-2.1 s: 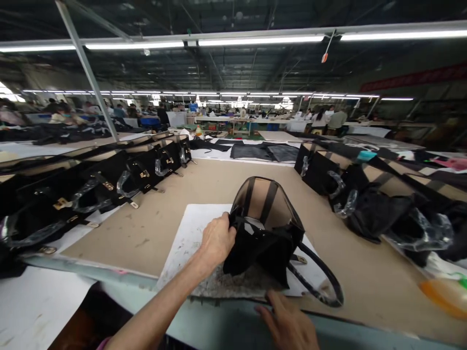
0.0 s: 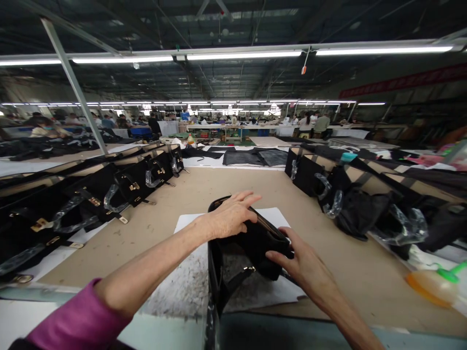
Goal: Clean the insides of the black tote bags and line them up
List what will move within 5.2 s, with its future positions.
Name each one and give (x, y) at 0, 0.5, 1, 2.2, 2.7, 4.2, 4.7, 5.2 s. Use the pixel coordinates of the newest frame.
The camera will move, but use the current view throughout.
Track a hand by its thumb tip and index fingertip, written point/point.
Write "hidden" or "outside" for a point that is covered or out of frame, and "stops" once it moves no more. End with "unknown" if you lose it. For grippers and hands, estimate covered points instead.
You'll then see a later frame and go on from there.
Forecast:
black tote bag: (244, 248) (251, 256) (250, 252) (251, 251) (251, 250) (247, 249) (255, 246) (268, 253)
left hand: (245, 229)/(255, 226) (238, 217)/(235, 219) (243, 214)/(238, 218) (243, 209)/(239, 210) (243, 209)/(240, 209) (233, 209)/(235, 208) (238, 213)/(234, 194) (233, 209)/(245, 207)
right hand: (274, 251)/(277, 231) (292, 234)/(274, 221) (286, 230)/(279, 219) (281, 217)/(279, 213) (282, 213)/(280, 217) (253, 204)/(257, 213) (260, 201)/(265, 208) (283, 218)/(289, 225)

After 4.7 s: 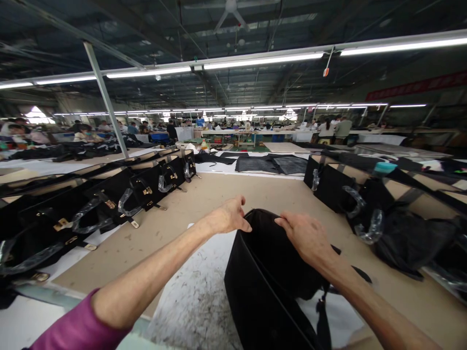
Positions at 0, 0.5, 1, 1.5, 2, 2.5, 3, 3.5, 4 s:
black tote bag: (271, 277) (289, 290) (292, 285) (290, 283) (288, 283) (290, 286) (293, 290) (285, 284) (262, 298)
left hand: (251, 234)/(246, 208) (245, 227)/(259, 225) (244, 229)/(261, 229) (245, 228)/(259, 230) (252, 229)/(259, 226) (267, 222)/(260, 225) (256, 215)/(253, 218) (240, 311)/(221, 260) (208, 254)/(220, 248)
right hand: (278, 220)/(284, 229) (307, 245)/(316, 255) (291, 226)/(299, 238) (279, 221)/(287, 226) (266, 221)/(271, 227) (269, 219)/(271, 226) (257, 224)/(259, 222) (258, 215)/(263, 220) (292, 244)/(305, 259)

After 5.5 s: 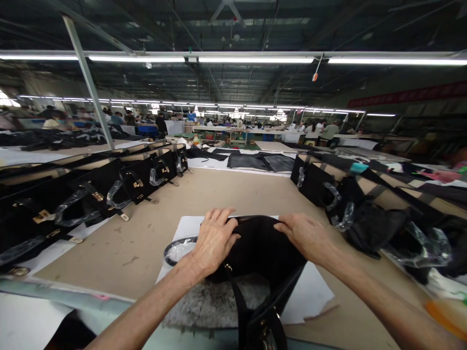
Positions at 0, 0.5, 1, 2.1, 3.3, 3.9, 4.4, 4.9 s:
left hand: (238, 235)/(236, 230) (261, 234)/(259, 236) (263, 238)/(265, 227) (267, 235)/(269, 242) (260, 220)/(263, 219) (218, 241)/(220, 225) (216, 237)/(222, 234) (216, 225)/(216, 237)
right hand: (279, 224)/(286, 234) (279, 225)/(284, 233) (278, 226)/(283, 233) (278, 229)/(277, 231) (278, 224)/(281, 230) (267, 221)/(269, 224) stops

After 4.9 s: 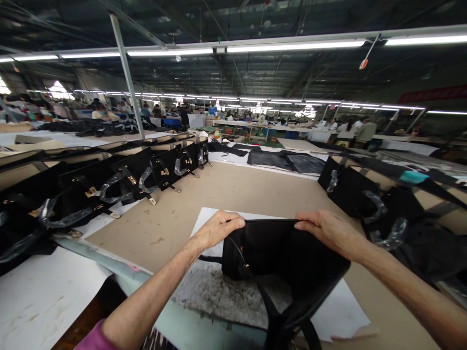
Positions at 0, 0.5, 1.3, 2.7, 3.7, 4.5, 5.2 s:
left hand: (244, 223)/(243, 234) (247, 227)/(249, 232) (248, 230)/(252, 233) (248, 227)/(246, 235) (236, 226)/(236, 236) (281, 230)/(273, 227) (277, 221)/(269, 226)
right hand: (298, 224)/(302, 232) (297, 225)/(303, 233) (276, 223)/(279, 233) (260, 223)/(268, 232) (251, 222)/(263, 233) (286, 224)/(285, 230) (320, 227)/(327, 236)

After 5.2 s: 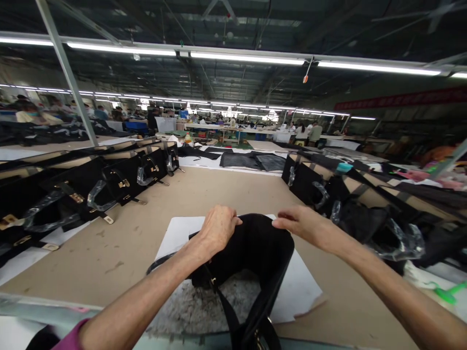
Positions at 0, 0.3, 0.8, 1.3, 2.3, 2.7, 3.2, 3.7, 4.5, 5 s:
black tote bag: (252, 264) (251, 263) (243, 258) (242, 252) (277, 266) (254, 225) (245, 248) (265, 270) (260, 266) (260, 263)
left hand: (240, 221)/(234, 227) (234, 222)/(229, 229) (214, 227)/(210, 234) (231, 212)/(229, 208) (189, 223)/(189, 226) (211, 225)/(207, 217) (205, 216)/(212, 202) (247, 224)/(266, 212) (261, 218)/(258, 221) (258, 217)/(257, 221)
right hand: (274, 221)/(282, 226) (276, 228)/(287, 237) (246, 206)/(251, 213) (264, 240)/(276, 248) (277, 216)/(263, 213) (292, 208)/(296, 200) (263, 274)/(264, 276) (323, 267)/(326, 242) (296, 240)/(294, 229) (298, 232)/(294, 233)

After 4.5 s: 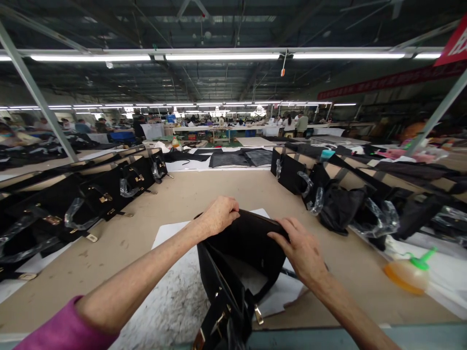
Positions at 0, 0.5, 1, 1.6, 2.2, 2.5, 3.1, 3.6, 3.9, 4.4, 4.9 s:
left hand: (239, 215)/(237, 219) (236, 215)/(236, 219) (229, 220)/(232, 205) (229, 217)/(230, 217) (231, 214)/(232, 212) (231, 213)/(231, 211) (231, 214)/(230, 211) (232, 214)/(231, 211) (230, 215)/(231, 212) (216, 220)/(221, 204) (207, 226)/(211, 211)
right hand: (273, 233)/(272, 222) (274, 225)/(272, 226) (276, 221)/(274, 223) (275, 219)/(274, 224) (276, 220)/(275, 224) (276, 220)/(274, 224) (276, 220)/(273, 223) (256, 212)/(255, 218) (240, 210)/(243, 220) (233, 210)/(238, 219) (227, 212)/(231, 214)

